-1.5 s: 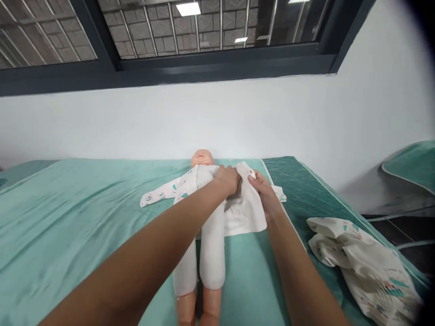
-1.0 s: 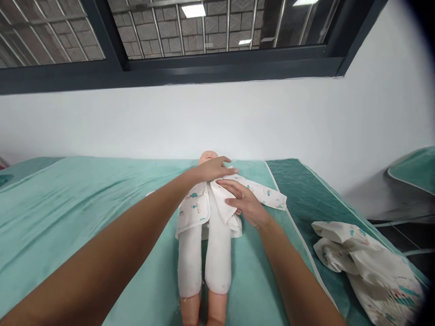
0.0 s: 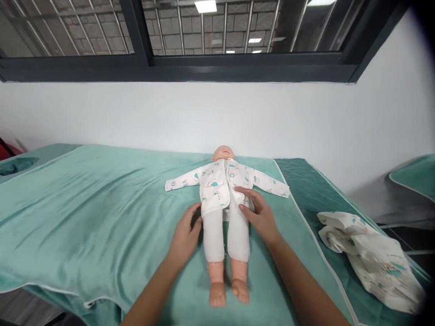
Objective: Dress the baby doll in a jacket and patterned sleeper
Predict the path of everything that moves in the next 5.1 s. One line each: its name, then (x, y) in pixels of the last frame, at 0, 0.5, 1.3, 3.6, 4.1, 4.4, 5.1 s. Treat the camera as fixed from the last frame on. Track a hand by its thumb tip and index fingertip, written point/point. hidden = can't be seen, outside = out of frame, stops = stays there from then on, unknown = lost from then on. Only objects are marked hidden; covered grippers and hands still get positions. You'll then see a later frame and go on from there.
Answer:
white patterned baby pants: (368, 255) (368, 255) (368, 255) (368, 255) (368, 255) (368, 255) (322, 232)
left hand: (200, 218)/(203, 204) (203, 215)/(205, 214) (194, 221)/(195, 214) unknown
right hand: (241, 205)/(240, 191) (244, 210)/(246, 199) (258, 217)/(248, 216) (285, 181)/(295, 176) (297, 297)/(292, 275) outside/(349, 324) (345, 248)/(330, 242)

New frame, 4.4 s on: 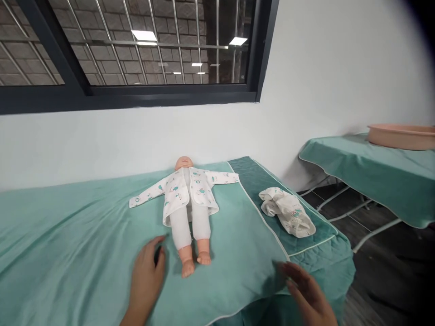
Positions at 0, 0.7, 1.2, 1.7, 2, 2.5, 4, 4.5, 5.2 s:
white patterned baby pants: (287, 211) (252, 207) (163, 310) (170, 271) (152, 247) (153, 272) (159, 266) (176, 249) (186, 245)
left hand: (163, 248)/(164, 238) (156, 246)/(156, 236) (184, 244)/(196, 225) (159, 236)/(162, 236) (107, 190)/(128, 190) (129, 206)/(148, 208) (159, 198)/(171, 197) (168, 217)/(185, 200) (178, 223)/(189, 209)
right hand: (287, 278)/(286, 264) (259, 211)/(255, 210) (184, 221)/(181, 207) (188, 210)/(181, 204) (180, 203)/(171, 199) (165, 214)/(166, 229) (160, 255)/(164, 239) (180, 199)/(170, 197) (192, 201)/(177, 211)

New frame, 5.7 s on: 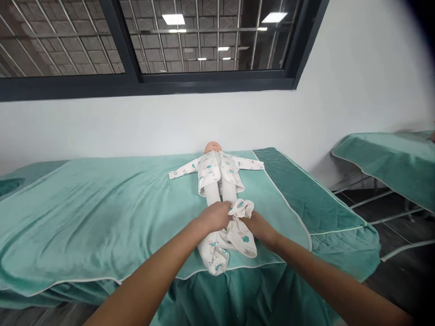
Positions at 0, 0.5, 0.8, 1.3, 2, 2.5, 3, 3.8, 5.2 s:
baby doll: (219, 183) (219, 183) (220, 179) (220, 174) (221, 174) (221, 174) (221, 174) (221, 174) (225, 179)
white patterned baby pants: (228, 235) (225, 232) (223, 219) (221, 196) (218, 197) (217, 204) (216, 204) (214, 200) (224, 216)
left hand: (232, 216)/(234, 212) (234, 220)/(238, 213) (226, 202)/(227, 198) (217, 177)/(219, 175) (212, 186)/(211, 183) (208, 193)/(208, 191) (208, 184)/(204, 187) (207, 186)/(207, 183) (225, 229)/(225, 223)
right hand: (234, 214)/(230, 211) (241, 203)/(235, 202) (238, 191)/(236, 189) (235, 178)/(234, 177) (237, 181)/(236, 177) (215, 192)/(221, 193) (212, 193)/(211, 194) (216, 193)/(207, 190) (219, 201)/(229, 199)

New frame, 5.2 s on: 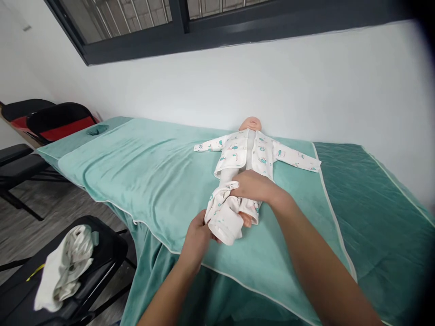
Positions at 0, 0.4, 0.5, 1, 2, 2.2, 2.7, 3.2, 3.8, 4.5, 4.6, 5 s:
baby doll: (243, 168) (242, 165) (243, 164) (242, 161) (237, 160) stops
white patterned baby jacket: (247, 151) (247, 151) (247, 151) (247, 151) (245, 147) (246, 146) (244, 143) (240, 153) (239, 152) (241, 148) stops
white patterned baby pants: (228, 210) (229, 198) (230, 196) (226, 185) stops
left hand: (220, 226)/(223, 219) (224, 204)/(218, 192) (224, 203)/(217, 188) (214, 177)/(210, 175) (210, 161)/(211, 162) (222, 158)/(219, 151) (233, 157)/(235, 152) (198, 148)/(200, 150) (199, 162)/(203, 149) (221, 151)/(224, 139) (221, 151)/(224, 140) (218, 150)/(219, 142)
right hand: (227, 191)/(240, 194) (233, 192)/(227, 188) (233, 193)/(226, 186) (235, 177)/(226, 172) (260, 149)/(265, 152) (246, 162)/(255, 158) (246, 156)/(248, 164) (301, 169)/(300, 177) (263, 166)/(258, 158) (270, 152)/(271, 142) (271, 149)/(273, 141) (269, 151)/(267, 140)

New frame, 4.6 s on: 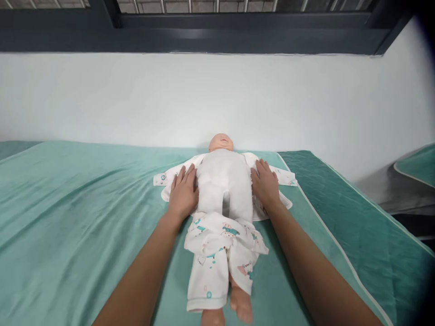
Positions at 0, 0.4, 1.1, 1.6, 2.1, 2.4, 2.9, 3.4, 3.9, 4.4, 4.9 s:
white patterned baby pants: (222, 249) (222, 249) (222, 249) (222, 249) (223, 254) (222, 259) (229, 247) (230, 247) (233, 231) (231, 218) (226, 220)
left hand: (196, 184)/(197, 168) (192, 182)/(191, 171) (202, 223)/(199, 219) (197, 211)/(196, 217) (199, 237)/(204, 223) (200, 242)/(205, 239) (207, 249)/(211, 236) (238, 219)/(234, 220) (217, 193)/(206, 201) (214, 170)/(205, 177) (206, 183)/(203, 188)
right hand: (253, 171)/(252, 161) (256, 177)/(250, 164) (260, 213)/(253, 210) (259, 221)/(257, 227) (253, 248)/(257, 238) (251, 251)/(258, 249) (256, 205)/(257, 206) (244, 200)/(247, 203) (264, 196)/(265, 199) (272, 188)/(272, 187) (254, 190)/(256, 186)

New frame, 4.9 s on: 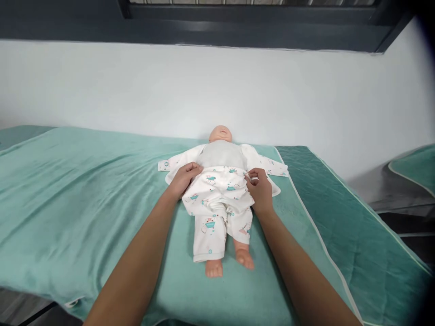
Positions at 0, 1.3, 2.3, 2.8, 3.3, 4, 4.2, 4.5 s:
left hand: (204, 168)/(201, 173) (202, 187)/(202, 176) (207, 180)/(209, 171) (206, 186)/(209, 170) (206, 184)/(210, 172) (210, 182)/(211, 175) (212, 182)/(213, 173) (213, 182)/(216, 177)
right hand: (246, 177)/(249, 175) (243, 179)/(244, 174) (244, 178)/(239, 173) (244, 173)/(238, 170) (239, 179)/(238, 175) (239, 180)/(240, 171) (238, 179)/(238, 172) (238, 178)/(235, 174)

